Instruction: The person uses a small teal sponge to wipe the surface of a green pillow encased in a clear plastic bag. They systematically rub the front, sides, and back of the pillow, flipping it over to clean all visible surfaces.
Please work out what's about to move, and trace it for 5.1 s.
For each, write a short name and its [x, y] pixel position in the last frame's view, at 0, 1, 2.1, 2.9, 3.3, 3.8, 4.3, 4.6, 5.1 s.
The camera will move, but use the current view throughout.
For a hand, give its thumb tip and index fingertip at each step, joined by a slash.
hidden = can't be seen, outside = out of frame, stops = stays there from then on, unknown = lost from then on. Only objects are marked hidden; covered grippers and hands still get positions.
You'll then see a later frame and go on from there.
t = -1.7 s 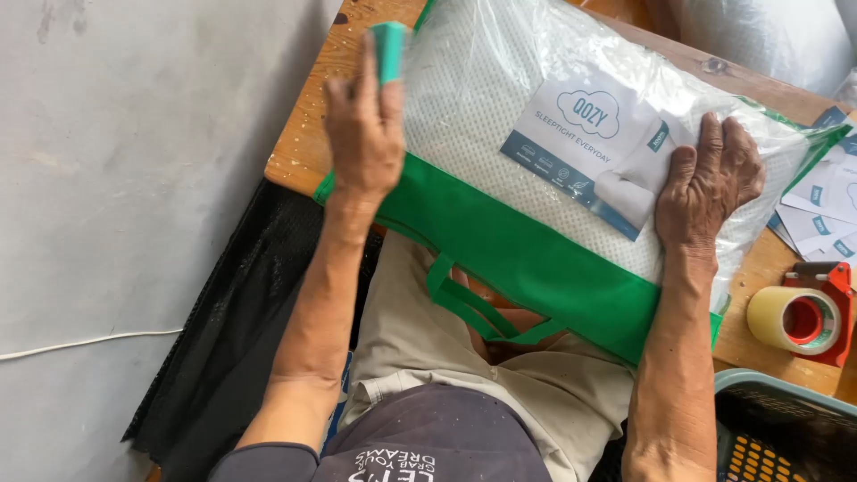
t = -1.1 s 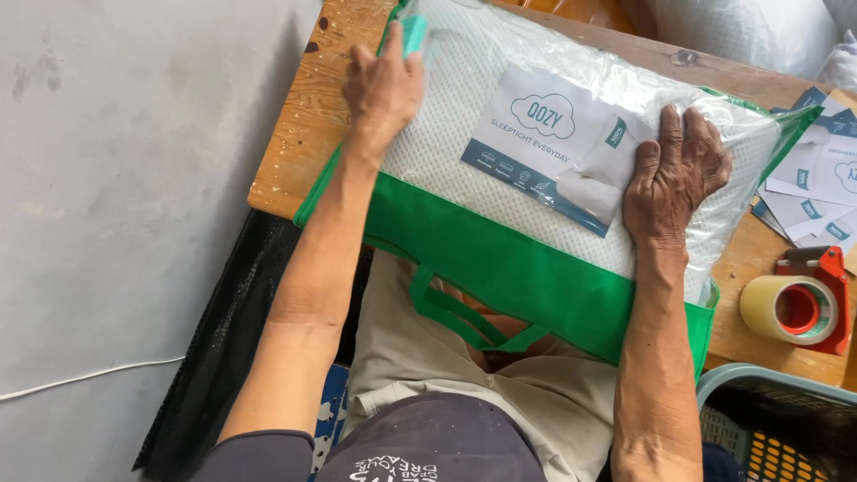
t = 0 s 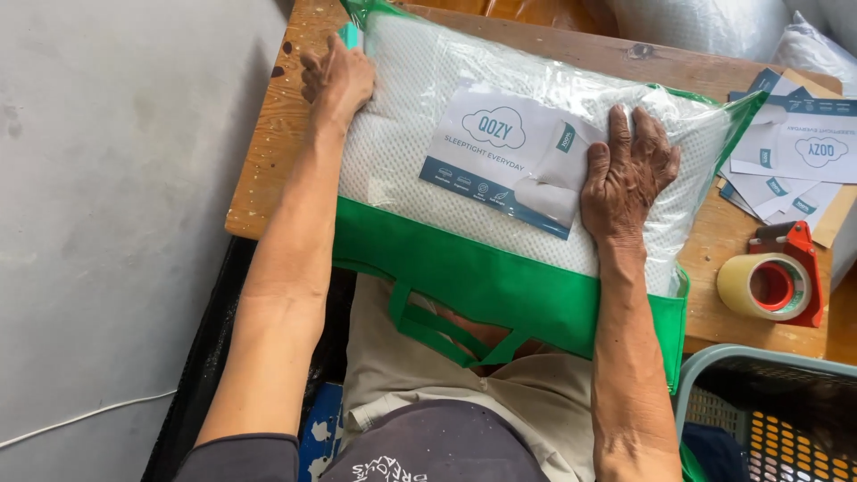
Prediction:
small teal sponge brush: [349, 37] [584, 15] [352, 35] [412, 5] [301, 16] [354, 85] [311, 216] [288, 280] [249, 251]
left hand: [356, 54]/[330, 33] [579, 32]/[553, 43] [350, 41]/[347, 41] [407, 20]/[398, 9] [299, 28]/[303, 26] [353, 97]/[346, 88] [316, 232]/[293, 211] [295, 296]/[267, 274] [268, 259]/[229, 257]

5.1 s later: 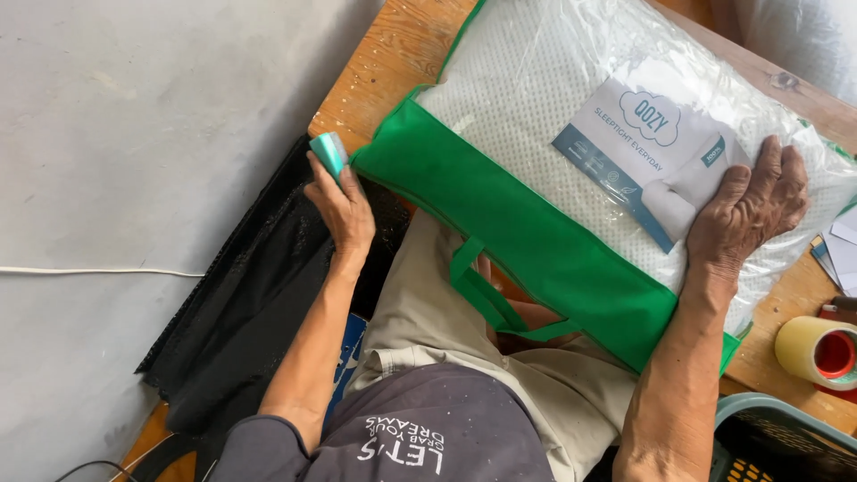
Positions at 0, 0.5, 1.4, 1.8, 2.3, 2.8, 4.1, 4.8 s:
small teal sponge brush: [331, 157] [323, 175] [330, 127] [522, 185] [540, 248] [676, 359] outside outside
pillow in green and clear bag: [603, 161] [603, 161] [603, 161] [603, 161] [603, 161] [603, 161] [619, 143] [623, 178]
left hand: [346, 171]/[309, 155] [331, 187]/[289, 164] [349, 142]/[300, 122] [535, 200]/[532, 132] [564, 139]/[575, 80] [566, 144]/[562, 66] [430, 160]/[414, 137] [581, 186]/[570, 76]
right hand: [742, 168]/[774, 138] [746, 167]/[778, 136] [752, 164]/[793, 134] [545, 204]/[519, 188] [544, 254]/[534, 252] [700, 391]/[679, 351] outside [664, 6]/outside

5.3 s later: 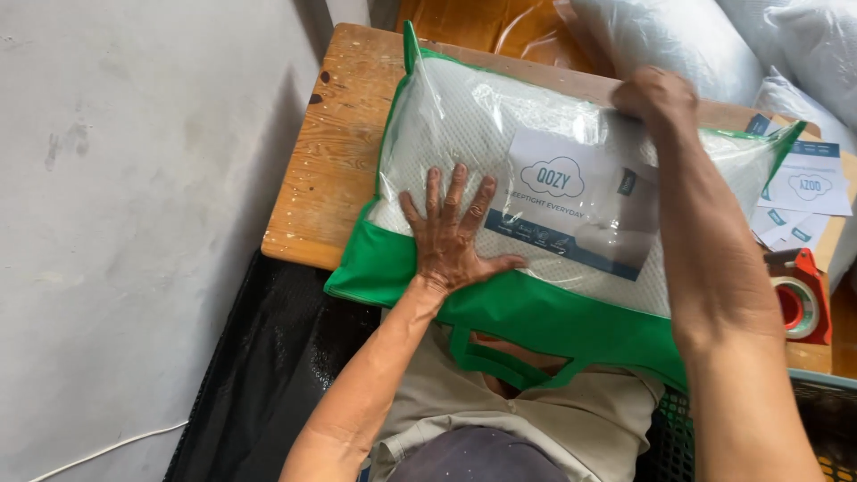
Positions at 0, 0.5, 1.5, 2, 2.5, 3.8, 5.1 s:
small teal sponge brush: hidden hidden [719, 344] [576, 158] [722, 141] [506, 325] [493, 390]
left hand: [527, 265]/[492, 182] [528, 263]/[489, 182] [536, 264]/[501, 186] [532, 263]/[501, 186] [534, 268]/[494, 186] [525, 221]/[499, 172] [430, 323]/[476, 335]
right hand: [633, 100]/[635, 104] [461, 63]/[461, 62] [724, 355]/[713, 346] [559, 181]/[586, 140] [721, 155]/[736, 132] [519, 337]/[518, 312] [498, 416]/[477, 369]

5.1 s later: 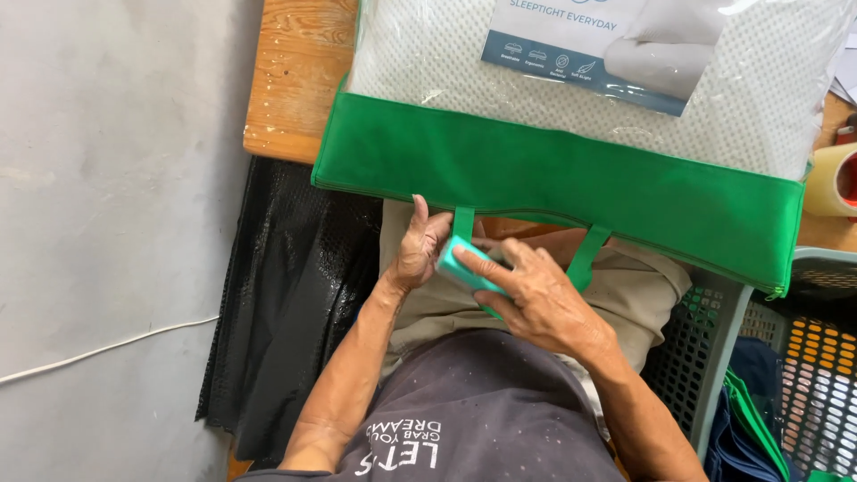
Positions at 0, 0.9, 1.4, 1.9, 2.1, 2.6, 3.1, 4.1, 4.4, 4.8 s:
small teal sponge brush: [471, 268] [638, 199] [583, 281] [580, 287] [558, 347] [529, 335] [440, 197] [838, 112] [828, 108] outside
pillow in green and clear bag: [583, 94] [583, 94] [583, 94] [583, 94] [583, 94] [583, 94] [583, 94] [583, 94] [592, 72] outside
left hand: [418, 208]/[471, 220] [538, 231]/[562, 237] [565, 214]/[606, 211] [565, 210]/[623, 220] [562, 218]/[624, 229] [484, 231]/[561, 235] [459, 225]/[507, 222] [354, 40]/[313, 22] [398, 28]/[391, 24] [397, 3]/outside
right hand: [478, 294]/[453, 246] [625, 230]/[666, 177] [584, 306]/[589, 269] [576, 309]/[591, 270] [561, 374]/[562, 330] [532, 360]/[524, 315] [449, 229]/[437, 186] [840, 119]/[848, 111] [827, 130]/[805, 122] outside

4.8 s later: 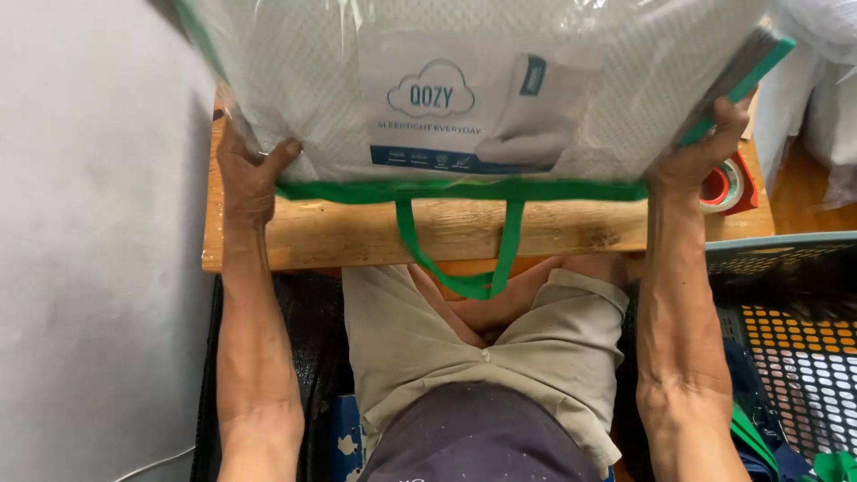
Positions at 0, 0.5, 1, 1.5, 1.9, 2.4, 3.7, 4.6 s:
small teal sponge brush: [741, 83] [658, 107] [578, 131] [290, 170] [699, 179] [631, 216] [478, 171] [478, 171]
pillow in green and clear bag: [469, 94] [491, 106] [475, 109] [500, 115] [446, 124] [439, 152] stops
left hand: [298, 142]/[263, 95] [315, 165]/[231, 122] [344, 176]/[262, 138] [329, 190]/[301, 161] [309, 206]/[279, 189] [303, 151]/[272, 97] [465, 195]/[460, 144] [461, 192]/[452, 141]
right hand: [719, 101]/[714, 77] [753, 107]/[746, 92] [538, 152]/[604, 121] [326, 200]/[324, 152] [664, 181]/[717, 174] [614, 226]/[649, 208] [563, 100]/[564, 99] [523, 267]/[529, 285]

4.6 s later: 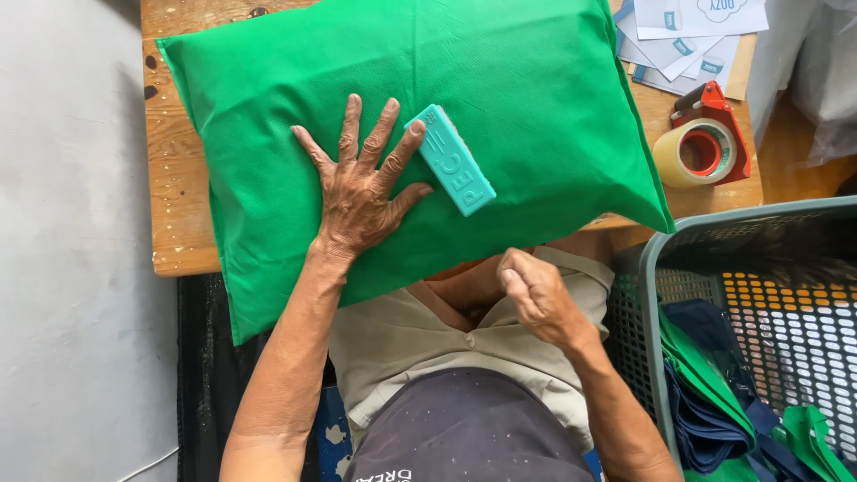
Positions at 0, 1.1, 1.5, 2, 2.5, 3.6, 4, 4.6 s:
small teal sponge brush: [450, 159] [552, 38] [597, 88] [399, 117] [609, 109] [646, 78] [488, 132] [566, 99]
left hand: [435, 184]/[422, 128] [440, 188]/[364, 89] [440, 193]/[367, 94] [412, 167]/[381, 64] [442, 192]/[382, 61] [432, 195]/[380, 58] [418, 187]/[383, 55] [425, 191]/[380, 55]
right hand: [507, 266]/[514, 284] [536, 63]/[562, 15] [617, 79]/[613, 95] [418, 135]/[398, 93] [624, 105]/[614, 96] [637, 90]/[670, 57] [507, 159]/[483, 121] [564, 127]/[600, 81]

